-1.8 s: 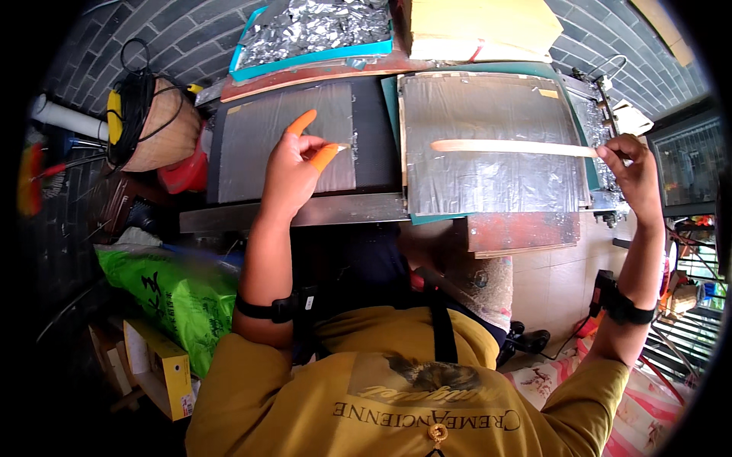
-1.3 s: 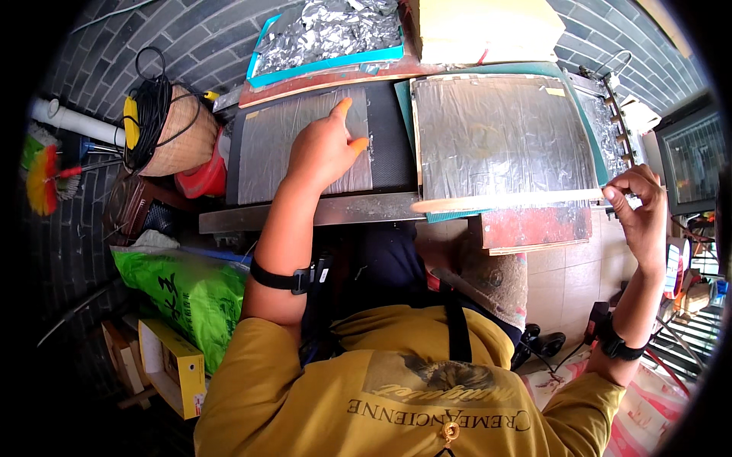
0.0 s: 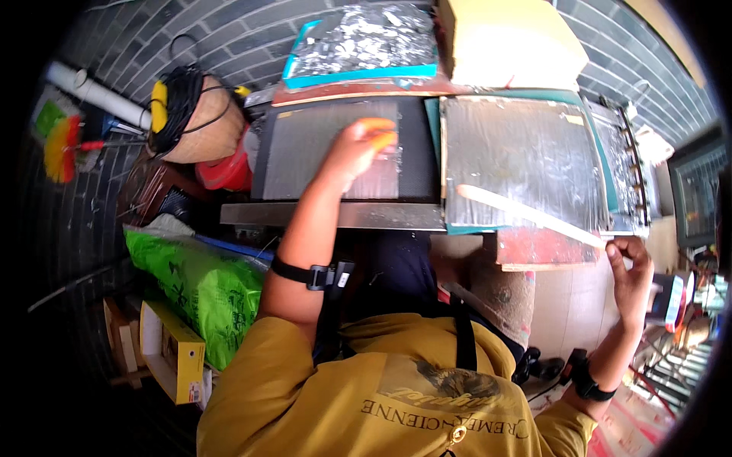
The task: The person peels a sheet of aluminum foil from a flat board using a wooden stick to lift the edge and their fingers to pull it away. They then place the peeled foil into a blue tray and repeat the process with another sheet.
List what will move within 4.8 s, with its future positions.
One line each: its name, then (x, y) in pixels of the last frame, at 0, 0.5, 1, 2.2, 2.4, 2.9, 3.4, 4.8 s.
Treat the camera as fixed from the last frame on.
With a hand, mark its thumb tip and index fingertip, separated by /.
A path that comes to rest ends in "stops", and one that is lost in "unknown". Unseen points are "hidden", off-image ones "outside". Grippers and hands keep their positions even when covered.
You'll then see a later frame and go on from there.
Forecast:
long flat wooden stick: (532, 215) (571, 146) (541, 164) (537, 159) (539, 162) (542, 162) (541, 162) (519, 162)
left hand: (391, 136)/(389, 128) (367, 107)/(368, 97) (346, 63)/(335, 48) (358, 17)/(347, 9) (367, 18)/(356, 6) (415, 59)/(428, 41) (404, 29)/(398, 12) (289, 12)/(280, 0)
right hand: (607, 248)/(613, 250) (586, 254)/(585, 248) (569, 258)/(565, 253) (562, 258)/(561, 251) (561, 259)/(561, 253) (564, 260)/(563, 256) (563, 260)/(562, 255) (559, 248)/(566, 247)

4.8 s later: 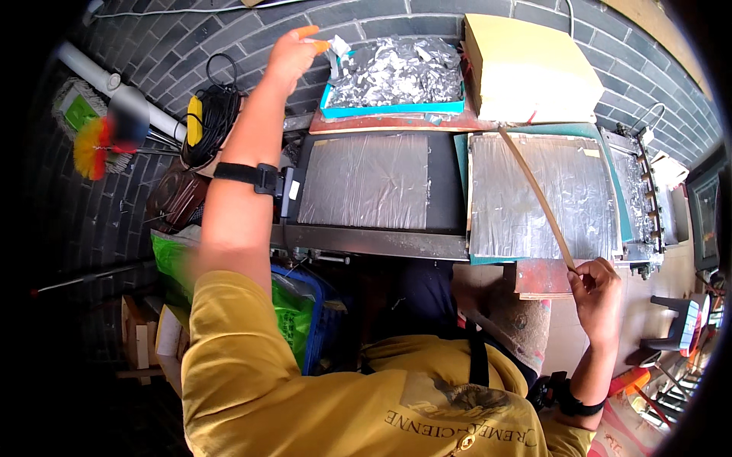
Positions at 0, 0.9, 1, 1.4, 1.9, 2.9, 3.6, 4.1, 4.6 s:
crumpled foil piece: (339, 55) (386, 53) (386, 53) (386, 53) (386, 53) hidden hidden hidden hidden
left hand: (329, 44)/(319, 31) (342, 106)/(338, 86) (344, 104)/(338, 84) (341, 87)/(335, 71) (355, 72)/(351, 60) (351, 98)/(350, 75) (340, 93)/(330, 77) (345, 75)/(337, 65) (349, 74)/(342, 63)

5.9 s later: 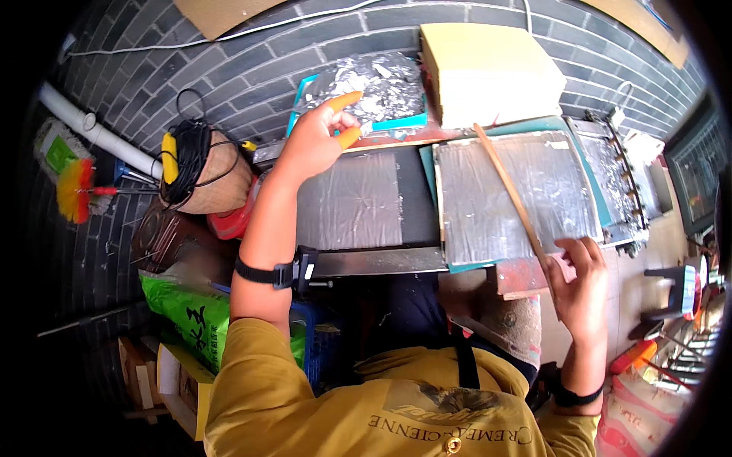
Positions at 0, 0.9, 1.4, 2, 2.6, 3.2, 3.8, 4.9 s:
long flat wooden stick: (515, 198) (516, 216) stops
small foil scrap: (366, 128) (471, 248) (478, 249) (497, 264) (494, 262) (334, 172) (307, 167) (305, 165)
left hand: (354, 133)/(356, 100) (462, 241)/(469, 186) (450, 217)/(470, 196) (473, 242)/(498, 225) (478, 255)/(488, 217) (326, 174)/(320, 157) (299, 166)/(294, 162) (301, 167)/(283, 172)
right hand: (553, 261)/(560, 247) (480, 262)/(488, 259) (500, 257)/(504, 256) (518, 278)/(511, 276) (516, 277)/(511, 275) (585, 274)/(591, 256) (601, 273)/(606, 261) (600, 278)/(603, 266)

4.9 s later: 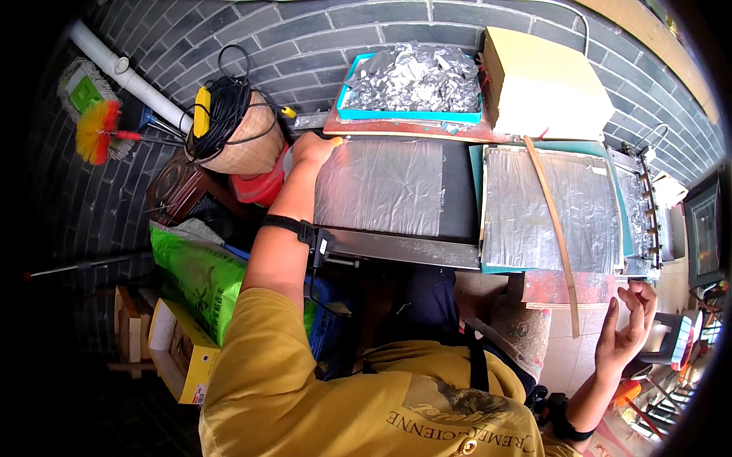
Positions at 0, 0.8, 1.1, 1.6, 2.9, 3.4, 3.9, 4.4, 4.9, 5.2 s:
long flat wooden stick: (559, 232) (559, 232) (559, 232) (430, 219) (400, 193) (402, 194) (404, 191) (399, 194) (470, 178) (601, 155)
left hand: (342, 142)/(320, 144) (342, 131)/(348, 131) (319, 133)/(317, 134) (327, 140)/(317, 138) (321, 141)/(314, 135) (323, 154)/(330, 135) (318, 154)/(325, 142) (320, 143)/(325, 132) (319, 133)/(323, 131) (313, 129)/(317, 126)
right hand: (617, 304)/(623, 292) (617, 303)/(620, 293) (603, 307)/(595, 304) (504, 292)/(498, 286) (446, 238)/(442, 237) (447, 238)/(443, 237) (448, 234)/(445, 233) (447, 237)/(443, 234) (541, 266)/(530, 261) (624, 286)/(613, 262)

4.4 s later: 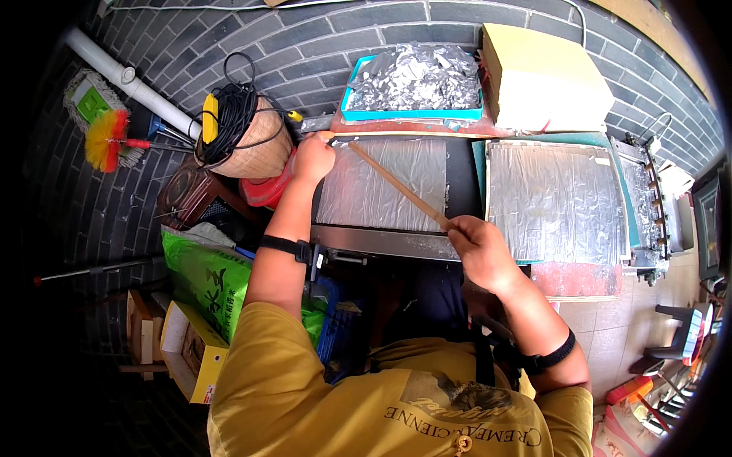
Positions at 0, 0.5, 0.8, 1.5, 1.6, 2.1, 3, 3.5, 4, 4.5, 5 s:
long flat wooden stick: (403, 190) (469, 168) (595, 139) (663, 236) (642, 236) (631, 197) (607, 239) (605, 281) (615, 317) (612, 313) (617, 310)
aluminum foil sheet: (554, 201) (554, 201) (554, 201) (554, 201) (554, 201) (554, 201) (554, 201) (554, 201) (580, 201) (572, 196) (567, 200)
left hand: (327, 145)/(332, 134) (326, 135)/(329, 133) (320, 132)/(323, 129) (399, 153)/(401, 145) (432, 177)/(429, 161) (473, 207)/(467, 184) (488, 200)/(481, 175) (586, 249)/(596, 218) (589, 255)/(597, 219) (608, 227)/(614, 192) (596, 194)/(598, 155)
right hand: (453, 232)/(449, 229) (545, 257)/(534, 252) (629, 275)/(618, 252) (639, 320)/(635, 313) (627, 304)/(623, 299) (628, 272)/(622, 262) (609, 328)/(608, 314) (599, 366)/(603, 353) (606, 409)/(607, 400) (603, 399)/(604, 390) (609, 396)/(608, 388)

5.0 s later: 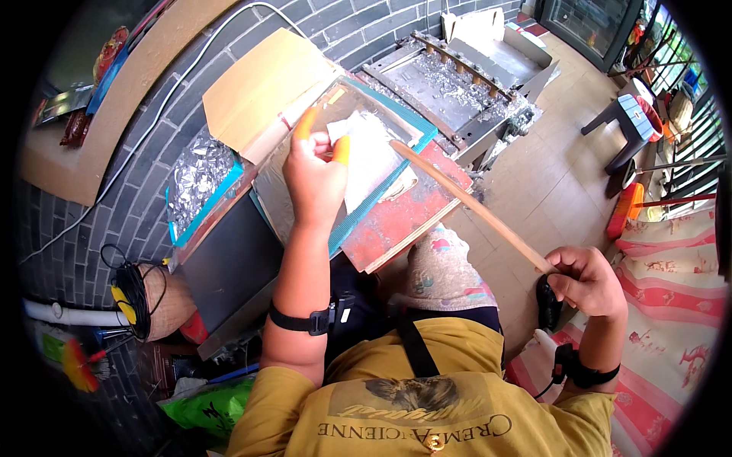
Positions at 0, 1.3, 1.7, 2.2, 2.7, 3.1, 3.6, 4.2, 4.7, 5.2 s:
long flat wooden stick: (472, 205) (427, 169) (421, 172) (418, 173) (422, 175) (423, 174) (387, 202) (393, 155) (387, 150) (425, 105)
yellow paper sheet: (268, 89) (266, 78) (288, 81) (297, 134) (330, 166) (327, 162) (313, 191) stops
aluminum foil sheet: (349, 162) (337, 165) (337, 165) (337, 165) (334, 159) (332, 155) (329, 150) (333, 159) stops
left hand: (344, 141)/(316, 112) (254, 98)/(248, 82) (244, 100)/(244, 90) (296, 177)/(293, 152) (329, 224)/(330, 192) (343, 183)/(330, 161) (317, 138)/(319, 132) (314, 137)/(318, 129) (318, 139)/(320, 130) (311, 135)/(315, 126)
right hand: (553, 282)/(544, 275) (457, 204)/(453, 206) (452, 213)/(445, 212) (455, 214)/(448, 217) (458, 212)/(455, 216) (458, 211)/(454, 214) (472, 262)/(465, 257) (464, 215)/(464, 217) (448, 204)/(454, 209) (500, 162)/(484, 140)

